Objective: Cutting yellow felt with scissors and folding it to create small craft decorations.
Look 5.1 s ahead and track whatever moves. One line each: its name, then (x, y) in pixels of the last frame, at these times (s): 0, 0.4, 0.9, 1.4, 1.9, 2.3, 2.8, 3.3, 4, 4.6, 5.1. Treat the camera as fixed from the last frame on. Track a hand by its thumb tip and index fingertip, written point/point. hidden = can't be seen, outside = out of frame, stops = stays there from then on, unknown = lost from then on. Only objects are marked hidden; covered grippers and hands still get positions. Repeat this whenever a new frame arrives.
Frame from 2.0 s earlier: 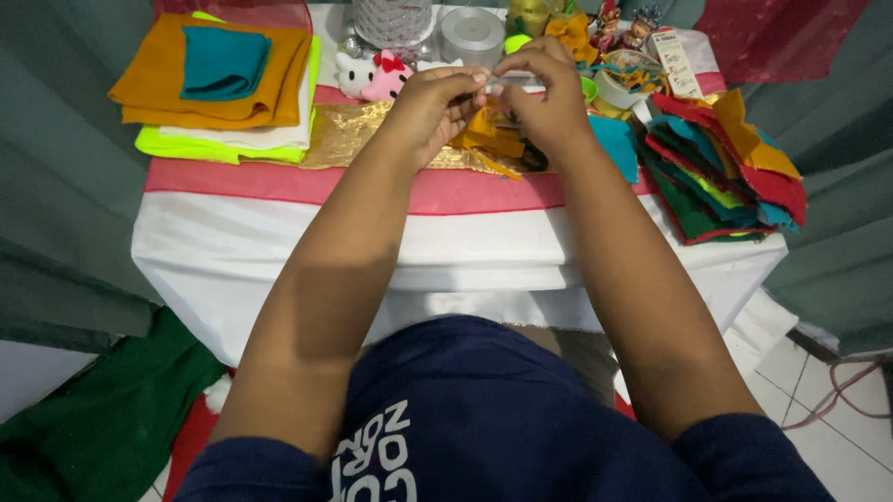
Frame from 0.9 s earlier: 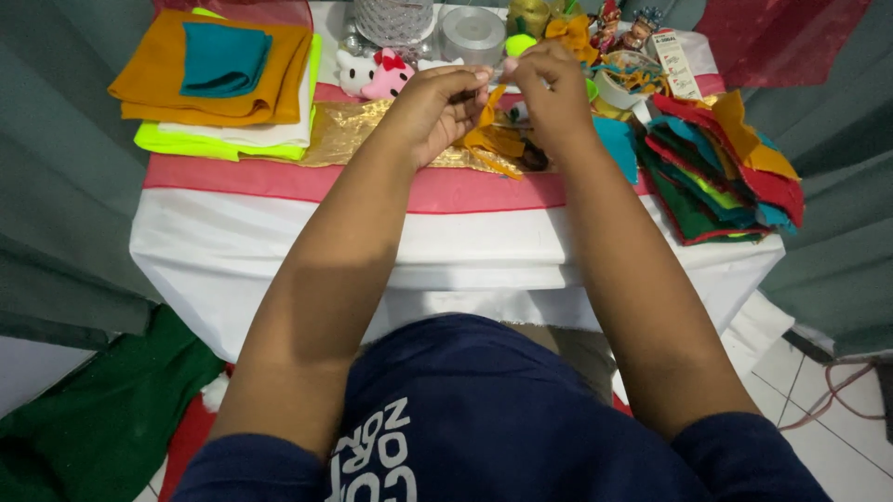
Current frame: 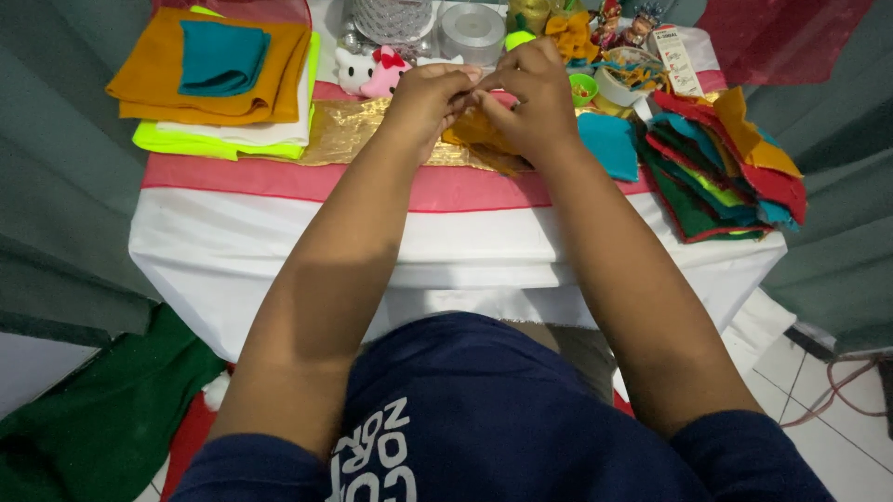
small yellow felt bow: (472, 114) (483, 90) (472, 83) (485, 98) (483, 102) (479, 100) (482, 100) (484, 92) (484, 85) (475, 74) (459, 82)
left hand: (475, 78)/(480, 72) (474, 70)/(477, 57) (458, 66)/(460, 53) (469, 81)/(477, 66) (472, 83)/(473, 68) (471, 79)/(471, 66) (474, 73)/(483, 65) (468, 81)/(490, 73) (469, 79)/(490, 66) (464, 65)/(464, 36) (445, 59)/(442, 38)
right hand: (476, 89)/(476, 85) (493, 70)/(492, 52) (498, 80)/(492, 88) (499, 92)/(481, 41) (493, 99)/(479, 53) (488, 94)/(484, 54) (498, 104)/(486, 60) (489, 88)/(492, 75) (489, 84)/(496, 84) (477, 97)/(476, 97) (469, 117)/(467, 122)

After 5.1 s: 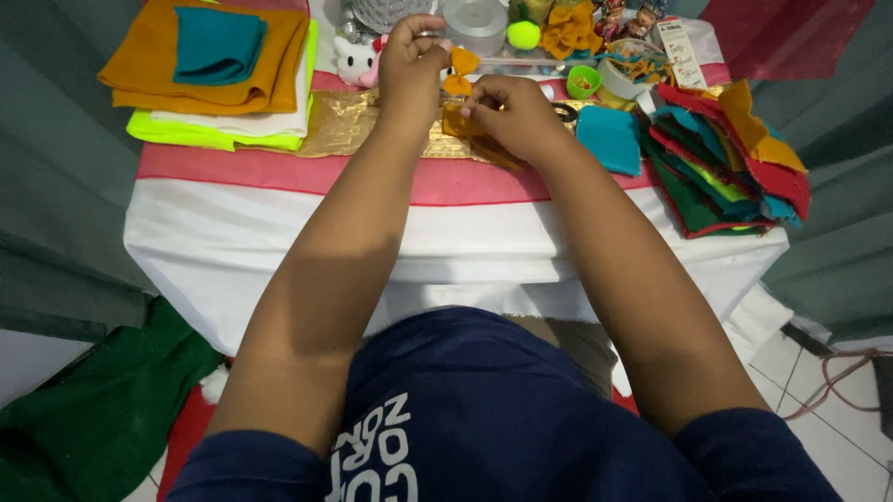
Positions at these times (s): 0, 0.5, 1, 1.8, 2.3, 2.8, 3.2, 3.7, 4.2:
small yellow felt bow: (460, 72) (464, 80) (470, 103) (472, 110) (471, 112) (466, 103) stops
left hand: (447, 49)/(444, 27) (460, 52)/(456, 31) (483, 65)/(486, 50) (485, 69)/(487, 57) (478, 74)/(476, 47) (476, 59)/(463, 44) (476, 66)/(467, 39) (470, 60)/(463, 34) (482, 66)/(469, 36)
right hand: (470, 109)/(468, 114) (489, 89)/(481, 92) (510, 68)/(502, 72) (500, 62)/(494, 64) (517, 42)/(512, 39) (481, 66)/(483, 61) (487, 66)/(485, 60) (492, 71)/(489, 51) (496, 70)/(483, 51)

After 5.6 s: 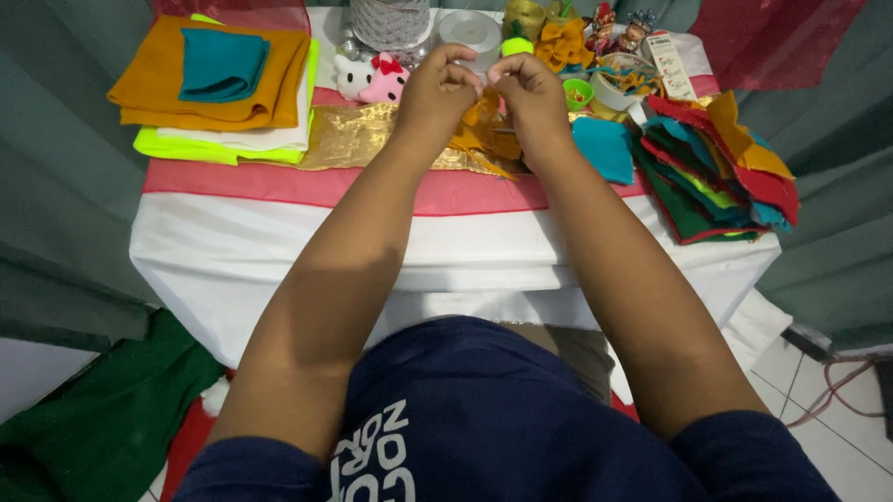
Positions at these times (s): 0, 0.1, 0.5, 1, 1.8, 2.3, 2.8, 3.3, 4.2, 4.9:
small yellow felt bow: (483, 107) (482, 106) (476, 115) (481, 123) (485, 123) (492, 116) (500, 117) (479, 90) (469, 75) (475, 105)
left hand: (477, 89)/(476, 61) (473, 89)/(474, 60) (466, 85)/(480, 64) (465, 98)/(484, 85) (479, 99)/(487, 68) (486, 96)/(488, 78) (488, 90)/(495, 86) (469, 73)/(472, 79) (426, 55)/(435, 55) (466, 62)/(470, 67)
right hand: (493, 75)/(491, 77) (494, 72)/(495, 73) (486, 77)/(484, 79) (490, 95)/(481, 110) (500, 104)/(492, 110) (499, 98)/(498, 100) (499, 89)/(499, 94) (507, 72)/(502, 68) (510, 80)/(508, 86) (490, 120)/(498, 124)

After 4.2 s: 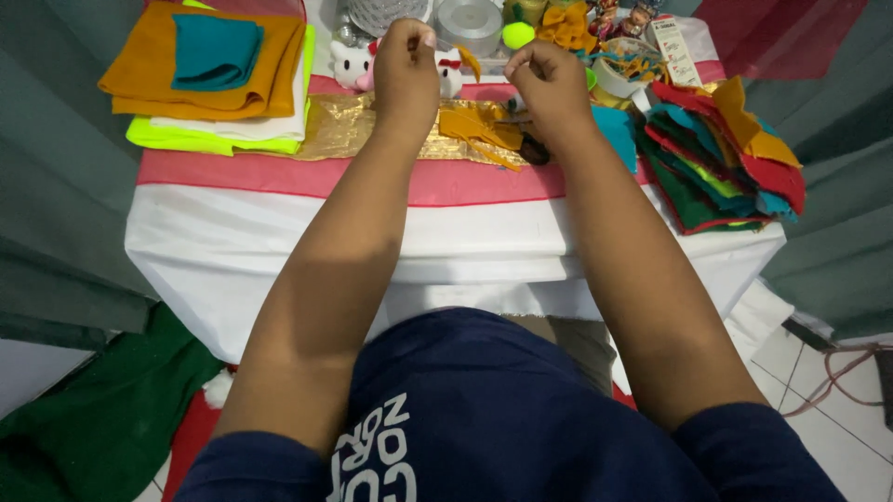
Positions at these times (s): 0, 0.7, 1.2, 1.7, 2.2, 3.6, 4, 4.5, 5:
small yellow felt bow: (469, 61) (475, 93) (469, 118) (478, 126) (484, 108) (468, 114) stops
left hand: (424, 41)/(434, 41) (466, 47)/(470, 52) (470, 74)/(473, 79) (489, 83)/(494, 86) (477, 69)/(483, 62) (465, 70)/(477, 71) (466, 72)/(477, 72) (468, 72)/(476, 76) (474, 78)/(480, 81)
right hand: (511, 67)/(509, 73) (491, 108)/(498, 112) (497, 77)/(495, 82) (496, 66)/(493, 64) (506, 70)/(493, 76) (477, 76)/(469, 70) (472, 82)/(473, 77) (476, 86)/(478, 83) (485, 85)/(491, 88)

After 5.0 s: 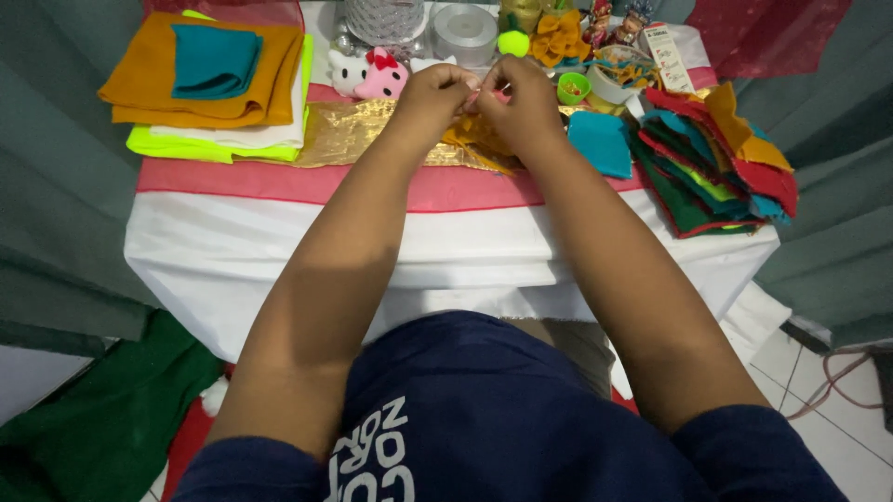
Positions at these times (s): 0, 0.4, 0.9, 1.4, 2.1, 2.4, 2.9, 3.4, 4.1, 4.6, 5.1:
small yellow felt bow: (469, 127) (471, 128) (467, 109) (466, 83) (464, 94) (453, 101) (472, 78) (469, 65) (471, 69) (479, 77) (484, 82)
black-handled scissors: (525, 146) (525, 146) (525, 146) (525, 146) (525, 146) (525, 146) (528, 133) (544, 112) (523, 114) stops
left hand: (473, 85)/(478, 88) (474, 83)/(481, 80) (459, 69)/(466, 73) (436, 60)/(443, 54) (436, 67)/(444, 59) (451, 57)/(457, 63) (459, 88)/(466, 47) (460, 67)/(458, 45) (458, 71)/(450, 53) (467, 75)/(460, 59) (471, 82)/(469, 67)
right hand: (484, 92)/(489, 95) (483, 96)/(491, 94) (484, 89)/(483, 64) (501, 80)/(503, 59) (502, 93)/(496, 68) (538, 110)/(520, 91) (530, 155)/(536, 125) (548, 138)/(556, 112) (536, 134)/(528, 101) stops

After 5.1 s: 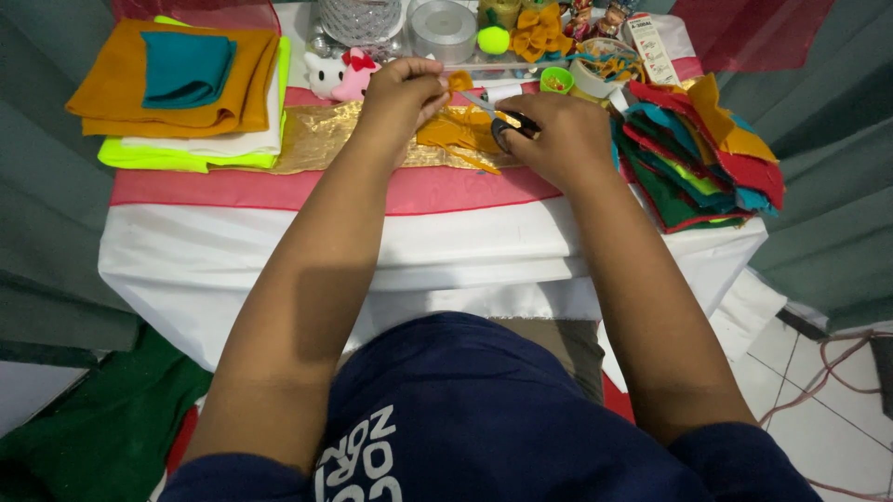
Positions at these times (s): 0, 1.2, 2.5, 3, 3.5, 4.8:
small yellow felt bow: (458, 84) (438, 82) (443, 87) (450, 91) (457, 101) (473, 86)
black-handled scissors: (497, 116) (494, 116) (507, 105) (462, 26) (469, 46) (509, 50)
left hand: (443, 84)/(442, 69) (430, 94)/(449, 52) (425, 93)/(440, 44) (435, 87)/(446, 45) (430, 94)/(455, 56) (439, 96)/(471, 72)
right hand: (509, 132)/(501, 101) (505, 135)/(498, 101) (519, 123)/(509, 77) (475, 85)/(465, 17) (477, 91)/(470, 38) (494, 74)/(511, 35)

